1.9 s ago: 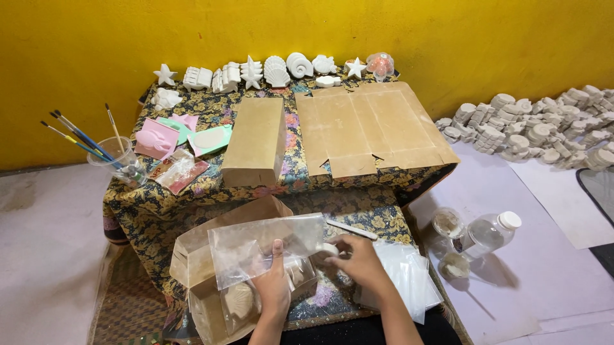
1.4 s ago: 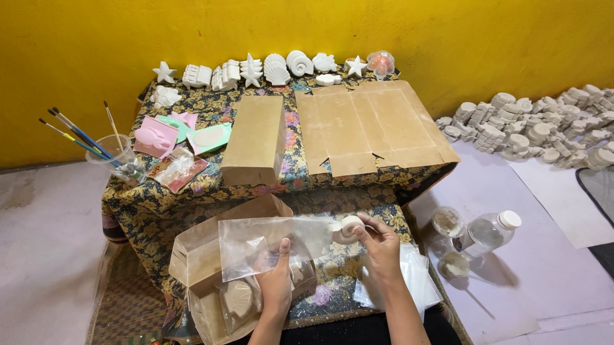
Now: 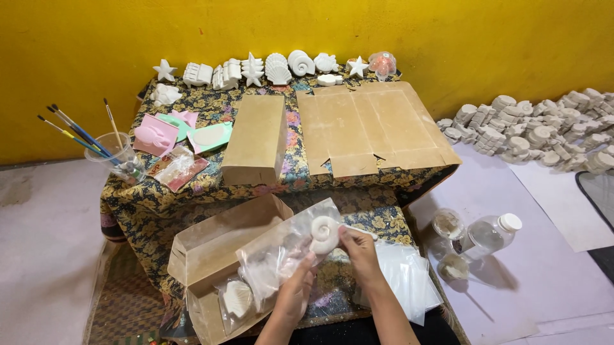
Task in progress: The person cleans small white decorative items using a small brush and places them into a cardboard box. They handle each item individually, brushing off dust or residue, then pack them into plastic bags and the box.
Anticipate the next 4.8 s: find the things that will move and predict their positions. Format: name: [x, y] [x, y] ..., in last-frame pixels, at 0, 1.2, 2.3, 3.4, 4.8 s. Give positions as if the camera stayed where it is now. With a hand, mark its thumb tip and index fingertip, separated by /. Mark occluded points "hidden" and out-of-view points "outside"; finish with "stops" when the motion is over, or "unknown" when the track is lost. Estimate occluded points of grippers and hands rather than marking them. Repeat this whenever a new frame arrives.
white spiral shell figure: [324, 234] [351, 276] [336, 254] [342, 249] [337, 253]
clear plastic bag: [288, 249] [349, 265] [335, 232] [340, 232] [338, 247]
left hand: [312, 255]/[312, 249] [301, 259]/[348, 250] [324, 261]/[331, 259] [335, 245]/[309, 221] [321, 240]/[314, 223]
right hand: [339, 231]/[331, 238] [375, 215]/[369, 218] [350, 239]/[345, 233] [358, 236]/[369, 237] [355, 252]/[351, 235]

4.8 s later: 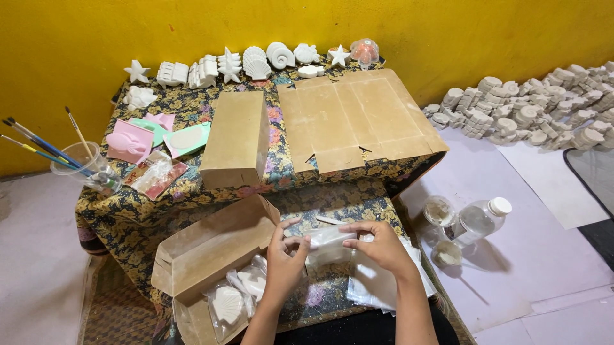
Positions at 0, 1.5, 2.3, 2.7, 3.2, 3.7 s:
white spiral shell figure: [327, 249] [332, 252] [317, 249] [309, 247] [198, 323] [202, 324]
clear plastic bag: [327, 243] [332, 250] [325, 254] [310, 239] [199, 316] [203, 315]
brown cardboard box with lid: [223, 270] [223, 270] [223, 270] [229, 274] [243, 267] [241, 266]
left hand: [309, 238]/[301, 221] [327, 262]/[327, 246] [314, 257]/[320, 246] [176, 309]/[170, 290] [181, 317]/[172, 299] [184, 318]/[174, 301]
right hand: [345, 247]/[340, 230] [335, 236]/[332, 237] [329, 254]/[328, 249] [325, 240]/[325, 238] [211, 305]/[213, 310] [220, 303]/[221, 298]

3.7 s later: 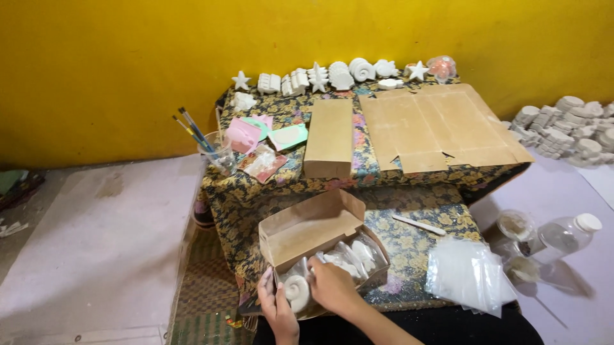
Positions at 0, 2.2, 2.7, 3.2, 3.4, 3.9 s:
brown cardboard box with lid: [321, 251] [318, 230] [318, 230] [321, 251] [321, 254] [327, 258]
white scallop shell figure: hidden [338, 88] [368, 74] [411, 175] [425, 233] [397, 260]
right hand: [310, 278]/[310, 274] [343, 97]/[347, 86] [366, 74]/[366, 79] [422, 171]/[407, 179] [433, 225]/[417, 227] [405, 262]/[395, 257]

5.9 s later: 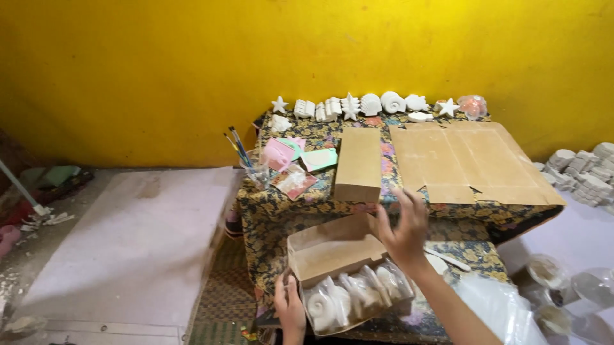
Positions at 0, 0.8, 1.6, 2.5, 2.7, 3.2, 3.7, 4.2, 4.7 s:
brown cardboard box with lid: [347, 275] [327, 277] [344, 274] [324, 278] [324, 278] [324, 278] [337, 273] [346, 276] [348, 275]
thin wooden paintbrush: [259, 146] [257, 137] [346, 297] hidden hidden [350, 294] stops
small paint packet: hidden hidden hidden hidden hidden [262, 149] [353, 295] [360, 305] [360, 305]
left hand: [290, 276]/[290, 269] [294, 279]/[289, 268] [288, 281]/[284, 271] [280, 285]/[286, 270] [279, 287]/[286, 272] [280, 286]/[279, 277] [281, 282]/[289, 274] [287, 274]/[291, 273] [298, 274]/[297, 271]
right hand: [380, 206]/[392, 189] [253, 120]/[257, 135] [353, 295]/[346, 295] [257, 163]/[257, 143] [258, 166]/[258, 151] [263, 157]/[275, 150] [358, 305]/[363, 296] [386, 244]/[394, 226] [387, 247]/[379, 252]

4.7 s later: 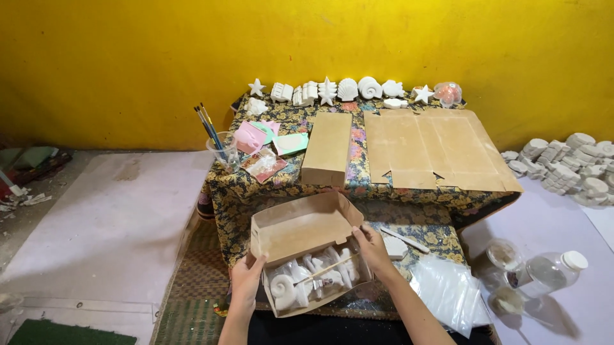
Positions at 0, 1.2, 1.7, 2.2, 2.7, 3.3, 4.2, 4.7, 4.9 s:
brown cardboard box with lid: [310, 254] [311, 261] [316, 273] [315, 272] [312, 269] [317, 277] [313, 254] [314, 250] [320, 249]
left hand: [266, 253]/[266, 251] [266, 298]/[245, 273] [257, 294]/[267, 273] [287, 310]/[256, 279] [259, 289]/[255, 260] [256, 309]/[267, 280] [283, 293]/[282, 275] [278, 267]/[257, 257] [280, 269]/[258, 262]
right hand: [353, 229]/[346, 233] [367, 241]/[360, 221] [381, 262]/[353, 243] [357, 258]/[354, 246] [354, 258]/[349, 230] [387, 257]/[354, 244] [357, 268]/[346, 236] [348, 247]/[356, 227] [356, 244]/[369, 223]

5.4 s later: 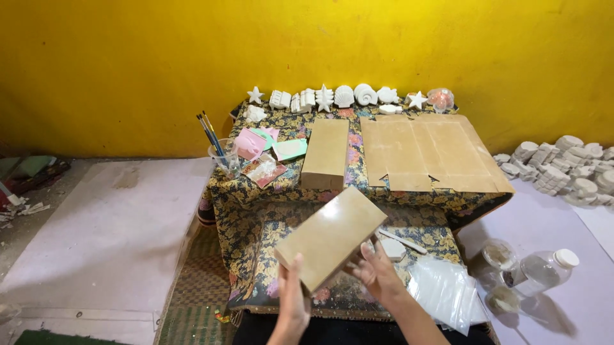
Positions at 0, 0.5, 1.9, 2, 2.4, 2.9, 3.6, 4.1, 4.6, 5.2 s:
brown cardboard box with lid: [331, 239] [360, 164] [326, 138] stops
white scallop shell figure: [392, 249] [392, 249] [392, 249] [392, 249] [392, 249] [397, 250] [364, 252] [341, 240] [378, 254] [368, 252]
white scraping tool: [403, 241] [403, 241] [403, 241] [403, 241] [403, 241] [403, 241] [403, 241] [387, 246] [385, 246] [390, 245]
left hand: [296, 257]/[288, 250] [307, 260]/[281, 240] [302, 261]/[285, 241] [302, 261]/[283, 241] [302, 260]/[286, 239] [304, 259]/[287, 241] [362, 259]/[354, 248] [329, 241]/[335, 238] [364, 254]/[377, 261] [355, 246]/[367, 250]
right hand: [362, 247]/[372, 235] [380, 144]/[360, 153] [308, 150]/[321, 134] [309, 150]/[321, 134] [388, 234]/[370, 222] [390, 259]/[400, 239] [374, 263]/[368, 231] [395, 242]/[393, 244] [368, 255]/[372, 251] [394, 254]/[390, 246]

